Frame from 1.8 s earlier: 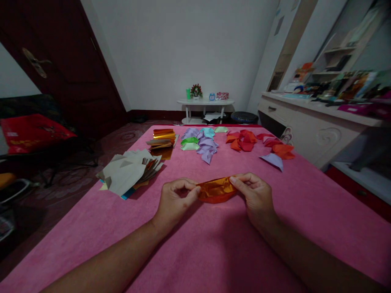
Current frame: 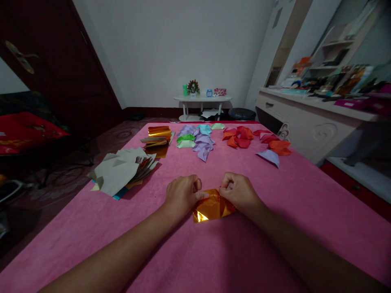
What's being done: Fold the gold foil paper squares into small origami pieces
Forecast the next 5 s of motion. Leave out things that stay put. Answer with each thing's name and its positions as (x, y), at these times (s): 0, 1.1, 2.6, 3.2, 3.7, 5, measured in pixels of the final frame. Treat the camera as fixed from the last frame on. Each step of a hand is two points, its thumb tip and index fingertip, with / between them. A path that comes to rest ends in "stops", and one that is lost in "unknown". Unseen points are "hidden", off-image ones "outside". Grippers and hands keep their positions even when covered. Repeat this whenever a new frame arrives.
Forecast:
gold foil paper sheet: (213, 207) (211, 204) (205, 197) (204, 198) (201, 170) (211, 196)
left hand: (207, 195)/(197, 191) (200, 193)/(199, 187) (194, 185)/(189, 191) (200, 184)/(193, 194) (201, 176)/(202, 180) (203, 180)/(206, 181)
right hand: (222, 189)/(225, 191) (225, 189)/(229, 193) (212, 182)/(217, 188) (208, 182)/(215, 190) (209, 174)/(202, 166) (213, 172)/(215, 184)

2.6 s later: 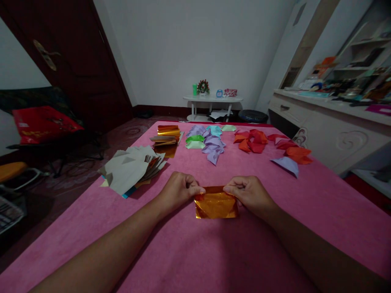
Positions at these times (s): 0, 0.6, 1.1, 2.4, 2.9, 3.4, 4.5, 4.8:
gold foil paper sheet: (216, 203) (215, 205) (213, 175) (223, 204) (222, 196) (216, 199) (216, 189) (215, 189)
left hand: (204, 190)/(198, 195) (211, 190)/(203, 199) (215, 182)/(214, 186) (216, 186)/(217, 187) (213, 186)/(210, 190) (207, 188)/(209, 180) (209, 187)/(201, 197) (206, 188)/(199, 196)
right hand: (224, 188)/(228, 195) (220, 188)/(227, 198) (223, 180)/(214, 170) (227, 179)/(227, 191) (230, 177)/(229, 170) (232, 190)/(226, 196) (226, 188)/(232, 194) (226, 191)/(232, 195)

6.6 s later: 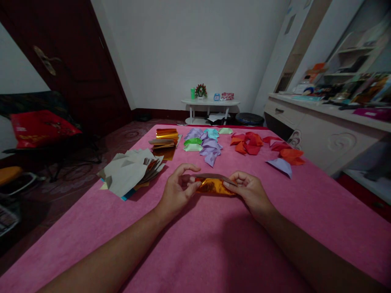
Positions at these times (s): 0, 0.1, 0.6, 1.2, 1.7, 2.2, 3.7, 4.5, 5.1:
gold foil paper sheet: (214, 185) (216, 183) (212, 186) (211, 183) (210, 183) (208, 185) (207, 186) stops
left hand: (201, 183)/(198, 172) (202, 183)/(195, 167) (207, 191)/(209, 176) (206, 188)/(208, 177) (202, 182)/(202, 178) (201, 183)/(201, 177) (214, 206)/(211, 205) (219, 220)/(212, 207) (207, 207)/(214, 201)
right hand: (223, 185)/(231, 184) (225, 182)/(231, 184) (218, 189)/(222, 180) (222, 185)/(224, 184) (222, 184)/(228, 185) (221, 186)/(225, 184) (222, 201)/(216, 203) (216, 187)/(200, 181) (230, 207)/(209, 191)

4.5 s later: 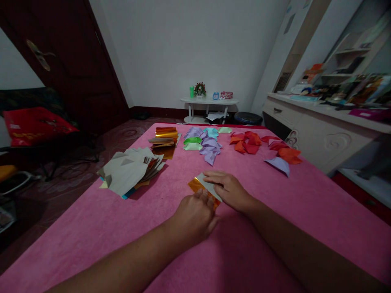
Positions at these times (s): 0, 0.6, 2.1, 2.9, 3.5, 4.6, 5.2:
left hand: (220, 218)/(212, 205) (208, 205)/(214, 199) (208, 205)/(209, 208) (208, 202)/(206, 206) (207, 201)/(206, 205) (212, 210)/(211, 212) (213, 213)/(215, 210)
right hand: (216, 186)/(201, 180) (230, 205)/(210, 190) (223, 208)/(218, 211) (225, 211)/(223, 217) (222, 206)/(224, 212) (223, 208)/(224, 212) (239, 208)/(221, 202)

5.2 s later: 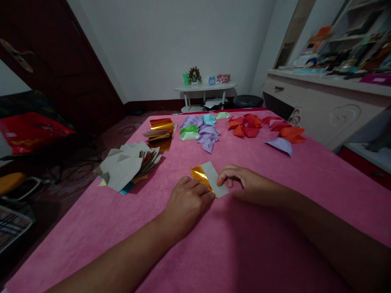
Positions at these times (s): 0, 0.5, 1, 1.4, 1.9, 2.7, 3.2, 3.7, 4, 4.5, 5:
gold foil paper sheet: (208, 178) (212, 178) (212, 179) (211, 178) (211, 177) (211, 177) (212, 176) (215, 175) (219, 174) (218, 166) (227, 184)
left hand: (213, 200)/(215, 197) (213, 198)/(214, 197) (210, 202)/(217, 199) (209, 201)/(218, 198) (211, 201)/(216, 199) (212, 202)/(218, 197) (219, 205)/(218, 199) (218, 193)/(214, 195) (218, 193)/(206, 172) (207, 174)/(199, 166) (213, 179)/(210, 176)
right hand: (239, 193)/(221, 189) (227, 190)/(220, 193) (223, 192)/(216, 193) (218, 188)/(216, 193) (219, 185)/(221, 187) (219, 185)/(221, 185) (219, 169)/(219, 160) (222, 171)/(223, 173) (227, 170)/(229, 169) (228, 170)/(229, 170) (220, 165)/(219, 158)

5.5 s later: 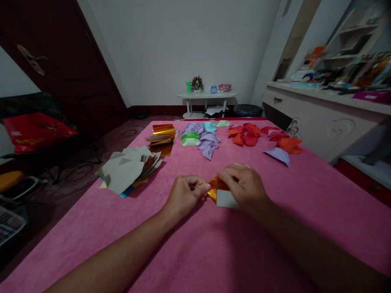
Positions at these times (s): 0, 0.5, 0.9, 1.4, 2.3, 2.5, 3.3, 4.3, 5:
gold foil paper sheet: (224, 193) (224, 168) (224, 167) (210, 221) (206, 200) (209, 206) (205, 198) stops
left hand: (211, 185)/(208, 194) (206, 176)/(205, 182) (206, 173)/(205, 184) (200, 199)/(193, 204) (216, 179)/(220, 180) (211, 193)/(215, 192) (196, 221)/(208, 215) (197, 221)/(204, 222) (197, 222)/(204, 219)
right hand: (220, 172)/(221, 182) (199, 185)/(203, 176) (215, 177)/(216, 191) (213, 181)/(210, 187) (221, 196)/(213, 199) (220, 197)/(213, 202) (220, 208)/(207, 211) (215, 202)/(219, 208) (216, 202)/(218, 209)

